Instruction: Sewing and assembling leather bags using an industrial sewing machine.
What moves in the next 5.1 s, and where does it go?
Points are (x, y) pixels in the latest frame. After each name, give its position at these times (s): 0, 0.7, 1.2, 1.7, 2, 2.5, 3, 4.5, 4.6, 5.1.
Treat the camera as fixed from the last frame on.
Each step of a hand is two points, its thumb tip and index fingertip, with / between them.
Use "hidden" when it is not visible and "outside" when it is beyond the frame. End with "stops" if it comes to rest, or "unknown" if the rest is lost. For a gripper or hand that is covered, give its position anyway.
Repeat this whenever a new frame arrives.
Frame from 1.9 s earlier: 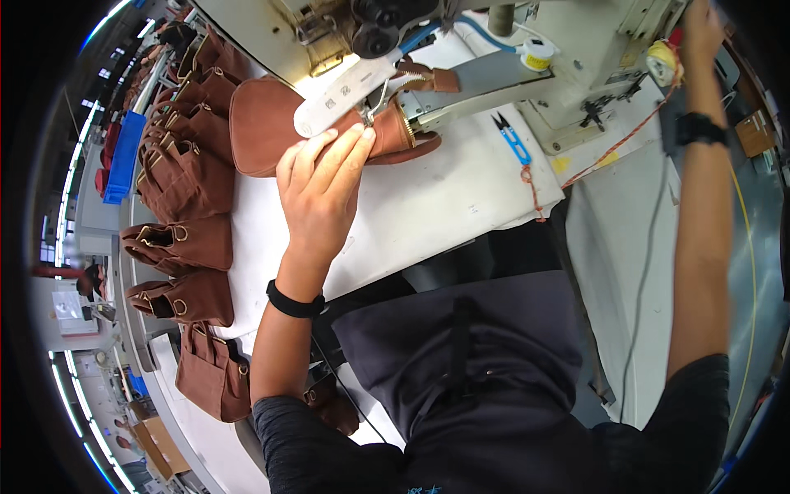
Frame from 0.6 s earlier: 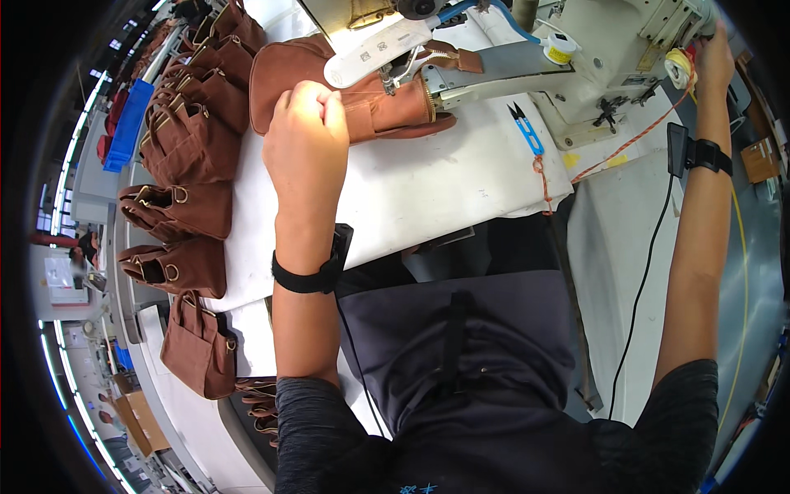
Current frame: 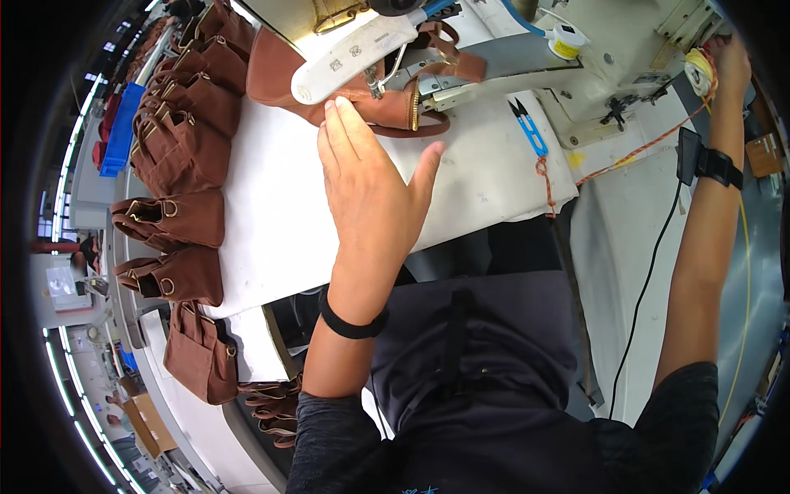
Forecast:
brown leather handbag: (339, 84) (371, 94) (366, 81) (366, 84) (370, 77) (359, 85) (359, 84) (359, 82) (357, 84) (359, 89)
left hand: (432, 151)/(343, 101) (355, 126)/(358, 79) (364, 126)/(377, 109) (365, 131)/(378, 104) (353, 126)/(371, 101) (354, 130)/(379, 108) (357, 130)/(380, 110) (370, 132)/(378, 108) stops

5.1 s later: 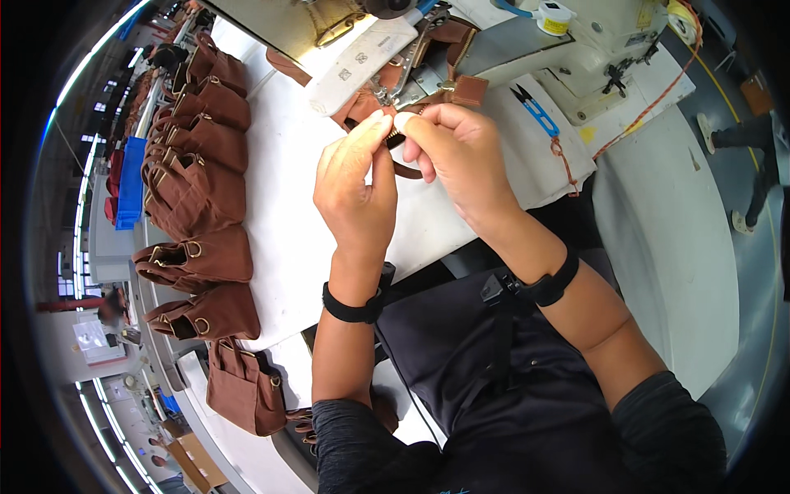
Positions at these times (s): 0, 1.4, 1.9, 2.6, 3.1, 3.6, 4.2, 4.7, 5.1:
brown leather handbag: (364, 101) (334, 95) (329, 84) (324, 78) (322, 75) (328, 65) (343, 73) (362, 63) (299, 77)
left hand: (381, 142)/(389, 120) (377, 133)/(380, 119) (376, 138)/(378, 124) (381, 126)/(384, 112) (380, 128)/(373, 101) (382, 150)/(375, 85) (374, 103)/(375, 72) (363, 80)/(358, 47) (304, 99)/(302, 71)

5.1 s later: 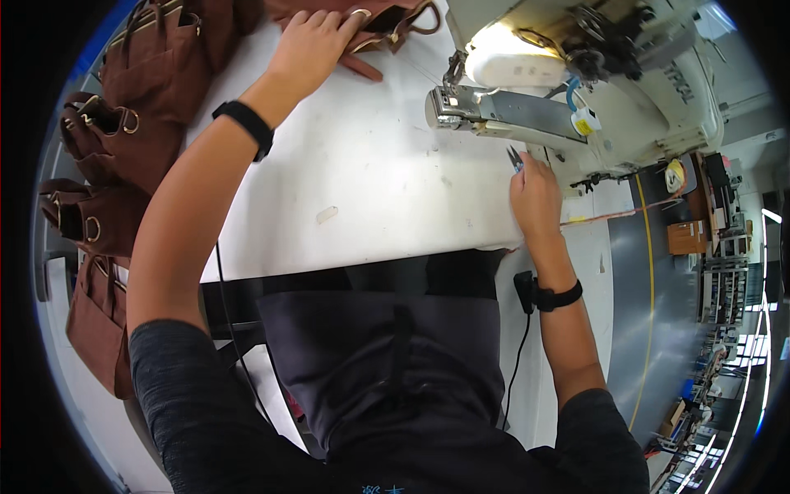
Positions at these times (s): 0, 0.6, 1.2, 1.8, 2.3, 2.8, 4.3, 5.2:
brown leather handbag: (346, 19) (240, 116) (233, 126) (222, 120) (258, 178) (280, 213) (286, 254) (268, 202)
blue thread snips: (517, 163) (371, 160) (363, 163) (426, 172) (488, 168) (497, 183) (500, 189) (500, 189)
left hand: (332, 41)/(354, 16) (278, 186)/(294, 139) (268, 199)/(278, 151) (250, 189)/(244, 151) (152, 242)/(132, 199) (153, 277)/(152, 223) (185, 278)/(141, 200) (163, 113)/(168, 96)
right hand: (519, 173)/(519, 155) (368, 156)/(364, 171) (361, 159)/(353, 166) (408, 166)/(411, 160) (481, 169)/(488, 151) (483, 204)/(496, 165) (383, 311)/(393, 248) (410, 215)/(422, 189)

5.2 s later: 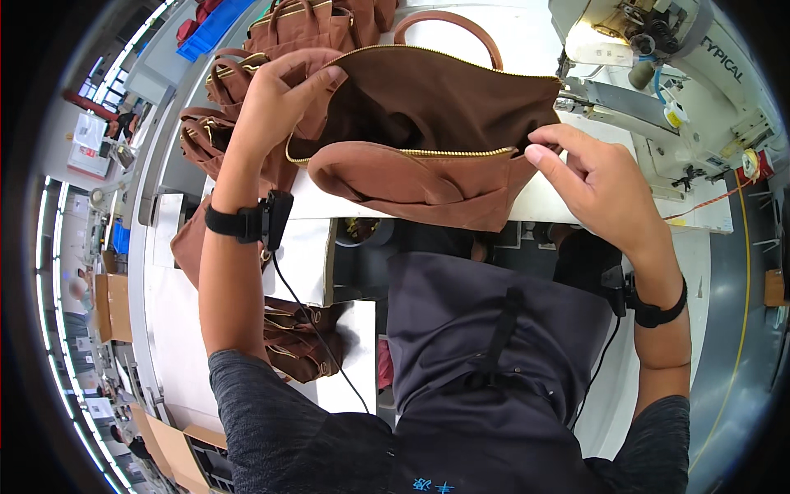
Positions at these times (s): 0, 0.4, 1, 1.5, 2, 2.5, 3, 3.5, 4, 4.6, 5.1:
brown leather handbag: (426, 142) (423, 142) (443, 138) (450, 135) (459, 157) (450, 212) (446, 220) (467, 233) (472, 224) (472, 178) (407, 141)
left hand: (337, 70)/(337, 61) (334, 59)/(344, 61) (307, 75)/(316, 74) (267, 89)/(271, 75) (350, 226)/(328, 200) (354, 271)/(333, 264) (350, 269)/(339, 266) (336, 271)/(319, 255) (321, 221)/(335, 166) (368, 240)/(376, 185) (304, 156)/(286, 170)
right hand: (535, 159)/(544, 148) (533, 167)/(535, 156) (546, 156)/(546, 145) (552, 160)/(543, 131) (522, 234)/(524, 210) (520, 285)/(519, 270) (517, 292)/(517, 280) (502, 313)/(500, 298) (515, 308)/(514, 296) (574, 230)/(586, 204) (610, 237)/(613, 203)

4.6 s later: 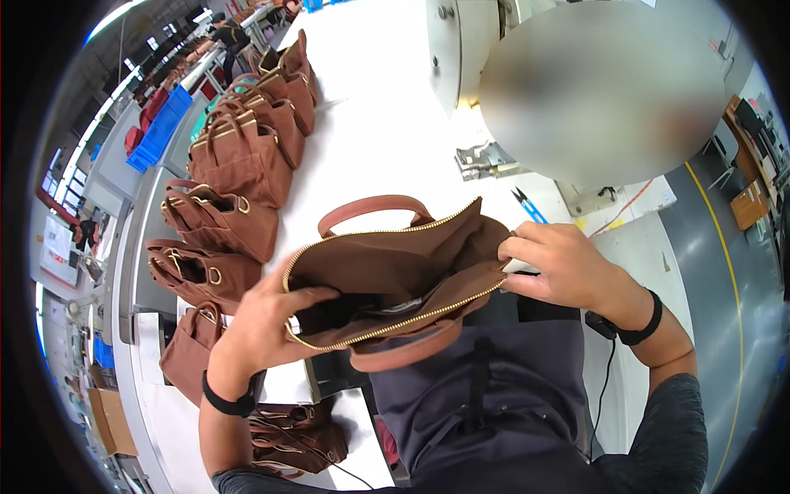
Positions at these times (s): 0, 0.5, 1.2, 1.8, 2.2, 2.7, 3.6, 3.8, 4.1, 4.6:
brown leather handbag: (395, 282) (338, 266) (326, 63) (323, 51) (343, 90) stops
brown leather handbag: (191, 354) (191, 354) (191, 354) (191, 354) (191, 354) (191, 354) (190, 369) (193, 390) (270, 409) (377, 232)
left hand: (333, 342)/(327, 295) (264, 285)/(252, 298) (322, 69)/(316, 71) (345, 63)/(322, 50) outside/(541, 490) outside/(443, 461) (210, 325)/(201, 328) (172, 378)/(168, 370) (207, 469)/(188, 424) (338, 294)/(342, 289)
right hand: (505, 283)/(509, 258) (545, 273)/(540, 242) (620, 437)/(622, 433) (611, 363)/(611, 366) (524, 340)/(540, 341) (556, 331)/(571, 350) (564, 330)/(580, 356) (562, 328)/(576, 354) (556, 331)/(571, 355) (563, 364)/(571, 373)

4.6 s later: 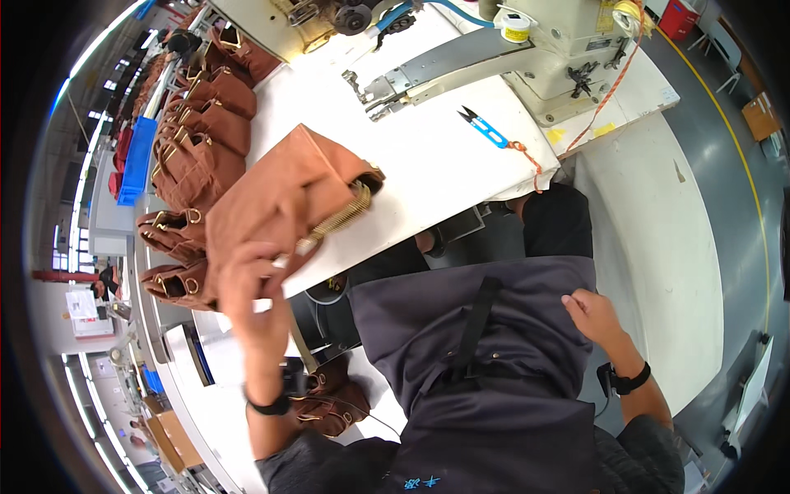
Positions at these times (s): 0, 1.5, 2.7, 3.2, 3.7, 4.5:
brown leather handbag: (286, 210) (312, 197) (286, 201) (270, 186) (293, 156) (284, 152)
left hand: (275, 278)/(271, 274) (310, 239)/(350, 238) (285, 211)/(302, 180) (292, 160)/(299, 145) (349, 130)/(358, 129) (279, 123)/(296, 108)
right hand: (565, 300)/(577, 309) (345, 217)/(344, 236) (392, 225)/(377, 230) (422, 171)/(409, 176) (428, 58)/(418, 49) (408, 55)/(405, 53)

